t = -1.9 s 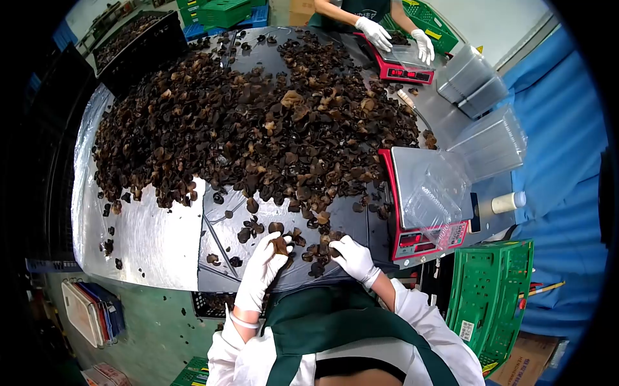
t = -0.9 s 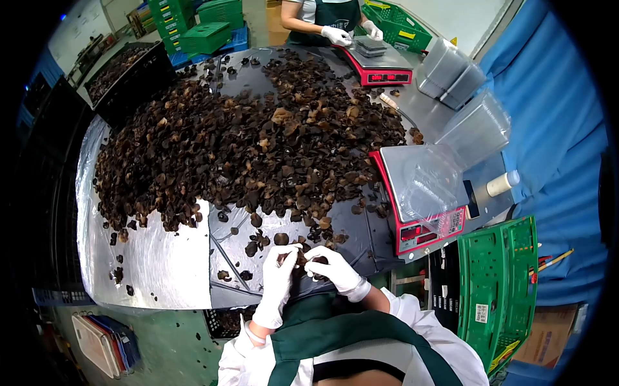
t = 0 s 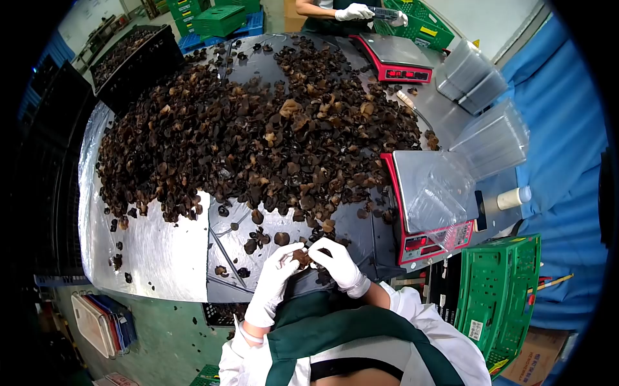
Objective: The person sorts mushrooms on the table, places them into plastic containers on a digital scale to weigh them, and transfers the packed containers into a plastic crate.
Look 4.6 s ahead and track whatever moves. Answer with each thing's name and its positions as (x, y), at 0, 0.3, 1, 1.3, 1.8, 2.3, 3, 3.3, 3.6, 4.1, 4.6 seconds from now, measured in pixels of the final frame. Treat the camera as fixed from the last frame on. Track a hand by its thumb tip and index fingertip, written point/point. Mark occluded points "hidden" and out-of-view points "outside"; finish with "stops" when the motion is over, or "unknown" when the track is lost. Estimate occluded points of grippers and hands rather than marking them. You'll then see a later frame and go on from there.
brown wood ear mushroom piece: (302, 258) (304, 261) (395, 219) (428, 201) stops
small handful of dark mushrooms: hidden hidden hidden hidden hidden (256, 242) (264, 245) (277, 262) (285, 275) (289, 277) (325, 245)
handful of brown mushrooms: hidden hidden hidden hidden hidden hidden (317, 271) (316, 273) (316, 271) (316, 260) (372, 226)
left hand: (297, 261)/(295, 245) (301, 263)/(301, 256) (247, 300)/(248, 292) (278, 269)/(276, 264) (307, 274)/(308, 268) (230, 249)/(229, 246) (267, 249)/(263, 240) (278, 268)/(276, 258) (284, 284)/(283, 273) (291, 286)/(288, 274) (314, 243)/(321, 234)
right hand: (309, 257)/(308, 255) (309, 261)/(309, 254) (443, 202)/(446, 195) (390, 222)/(389, 218) (333, 257)/(332, 247) (306, 258)/(300, 253) (324, 253)/(319, 247) (302, 264)/(291, 243) (322, 279)/(314, 258) (313, 270)/(307, 260) (392, 209)/(369, 202)

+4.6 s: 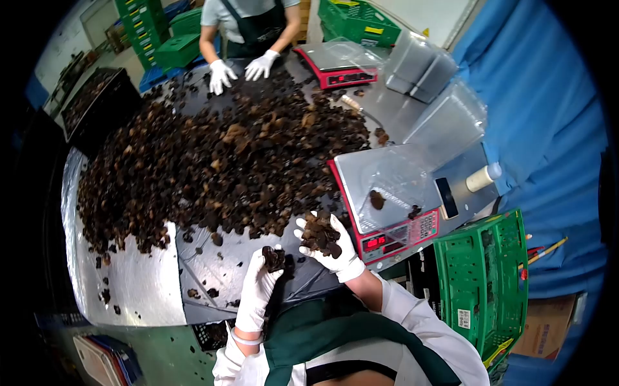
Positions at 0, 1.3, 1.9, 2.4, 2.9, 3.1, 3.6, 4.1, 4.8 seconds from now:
handful of brown mushrooms: (320, 234) (392, 209) stops
left hand: (261, 258)/(269, 249) (305, 263)/(301, 252) (179, 307)/(170, 299) (190, 171)/(182, 158) (220, 177)/(210, 166) (231, 194)/(218, 180) (268, 256)/(257, 237) (260, 285)/(247, 267) (249, 302)/(233, 286)
right hand: (335, 214)/(309, 211) (353, 255)/(346, 238) (303, 262)/(308, 257) (231, 149)/(243, 117) (227, 190)/(223, 155) (242, 206)/(235, 171) (282, 248)/(274, 224) (291, 267)/(286, 240) (309, 273)/(312, 239)

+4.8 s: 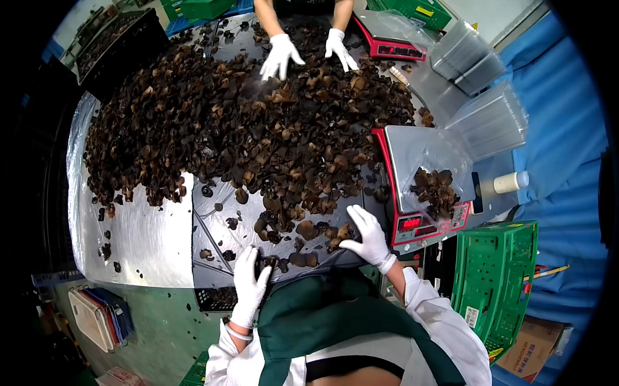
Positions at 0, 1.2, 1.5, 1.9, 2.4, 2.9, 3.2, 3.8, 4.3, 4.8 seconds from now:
small handful of dark mushrooms: hidden hidden (264, 256) (251, 258) (254, 231) (273, 228) (295, 218) (430, 181) hidden hidden
handful of brown mushrooms: hidden hidden hidden (298, 242) (292, 233) (319, 224) (328, 217) (450, 188) hidden hidden
left hand: (269, 268)/(254, 250) (276, 254)/(275, 246) (268, 259)/(264, 256) (246, 255)/(248, 246) (255, 228)/(254, 222) (263, 220)/(266, 206) (278, 208)/(288, 197) (431, 178)/(429, 165) (391, 173)/(392, 164) (401, 199)/(402, 182)
right hand: (340, 244)/(350, 208) (300, 238)/(293, 233) (296, 271)/(281, 245) (309, 244)/(301, 237) (293, 233)/(285, 218) (321, 201)/(305, 198) (336, 196)/(320, 191) (447, 194)/(455, 171) (491, 206)/(491, 196) (441, 210)/(443, 192)

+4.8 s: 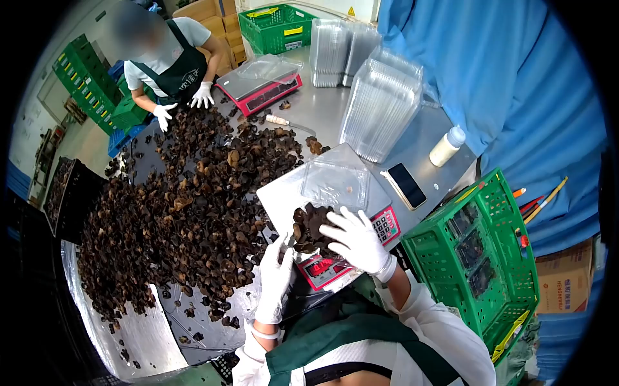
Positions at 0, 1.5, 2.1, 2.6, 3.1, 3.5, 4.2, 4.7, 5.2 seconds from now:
clear plastic clamshell container: (331, 207) (324, 230) (500, 237) (478, 250) hidden hidden hidden hidden hidden
clear plastic clamshell container: hidden hidden hidden hidden hidden (414, 50) (326, 203) (329, 207) (329, 207)
left hand: (289, 253)/(284, 236) (298, 263)/(295, 258) (381, 255)/(383, 240) (346, 255)/(352, 247) (274, 311)/(275, 304) (241, 343)/(241, 336) (216, 317)/(207, 313) (213, 364)/(207, 359) (205, 297)/(199, 288)
right hand: (330, 247)/(325, 228) (361, 238)/(360, 245) (536, 248)/(535, 242) (529, 223)/(529, 218) (397, 102)/(406, 105) (416, 85)/(422, 90) (297, 284)/(293, 270) (216, 294)/(203, 276) (241, 305)/(226, 297)

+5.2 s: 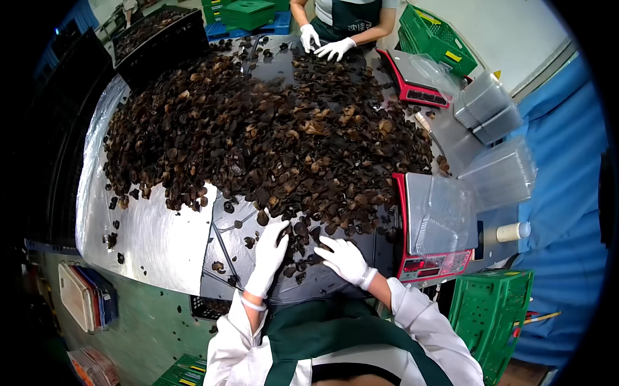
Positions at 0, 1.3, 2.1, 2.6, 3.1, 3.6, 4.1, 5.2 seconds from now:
handful of dark mushrooms: hidden (289, 259) (298, 265) (292, 249) (395, 223) (445, 233) hidden hidden
handful of brown mushrooms: hidden (333, 268) (319, 265) (342, 262) (440, 235) (452, 239) (441, 243) (441, 243)
left hand: (287, 237)/(286, 224) (284, 265)/(276, 246) (301, 284)/(301, 262) (269, 243)/(287, 243) (379, 205)/(399, 211) (446, 224)/(444, 219) (290, 248)/(291, 241) (263, 311)/(259, 303)
right hand: (325, 264)/(316, 249) (349, 253)/(353, 233) (323, 274)/(315, 258) (353, 240)/(337, 234) (460, 227)/(447, 213) (474, 235)/(472, 223) (478, 246)/(481, 233) (296, 258)/(297, 222)

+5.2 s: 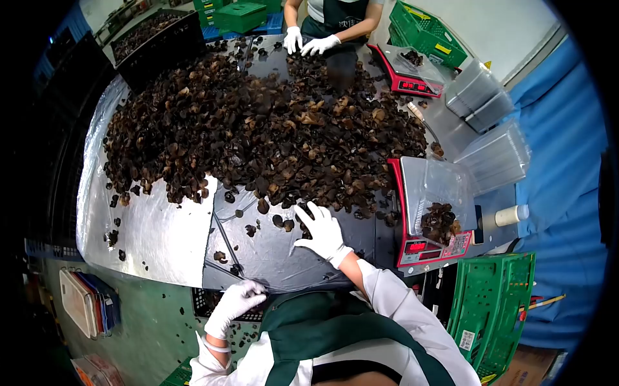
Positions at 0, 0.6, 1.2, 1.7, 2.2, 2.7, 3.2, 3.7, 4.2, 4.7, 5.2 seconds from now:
small handful of dark mushrooms: hidden hidden hidden hidden (284, 245) (291, 233) (293, 239) (286, 237) (279, 236) (330, 209) (423, 202)
handful of brown mushrooms: hidden hidden hidden hidden (308, 237) (315, 237) (311, 237) (306, 236) (302, 235) (368, 221) (462, 220)
left hand: (266, 299)/(262, 291) (273, 218)/(266, 198) (289, 203)/(292, 190) (284, 256)/(285, 242) (284, 256)/(282, 240) (294, 245)/(285, 219) (295, 251)/(290, 231) (294, 249)/(290, 234) (277, 227)/(279, 220) (313, 197)/(329, 195) (416, 189)/(424, 189)
right hand: (297, 244)/(296, 207) (331, 225)/(329, 211) (319, 206)/(313, 197) (338, 220)/(334, 210) (324, 232)/(316, 222) (327, 229)/(320, 216) (301, 252)/(291, 224) (299, 252)/(290, 230) (305, 239)/(300, 229) (381, 208)/(365, 201) (472, 213)/(462, 203)

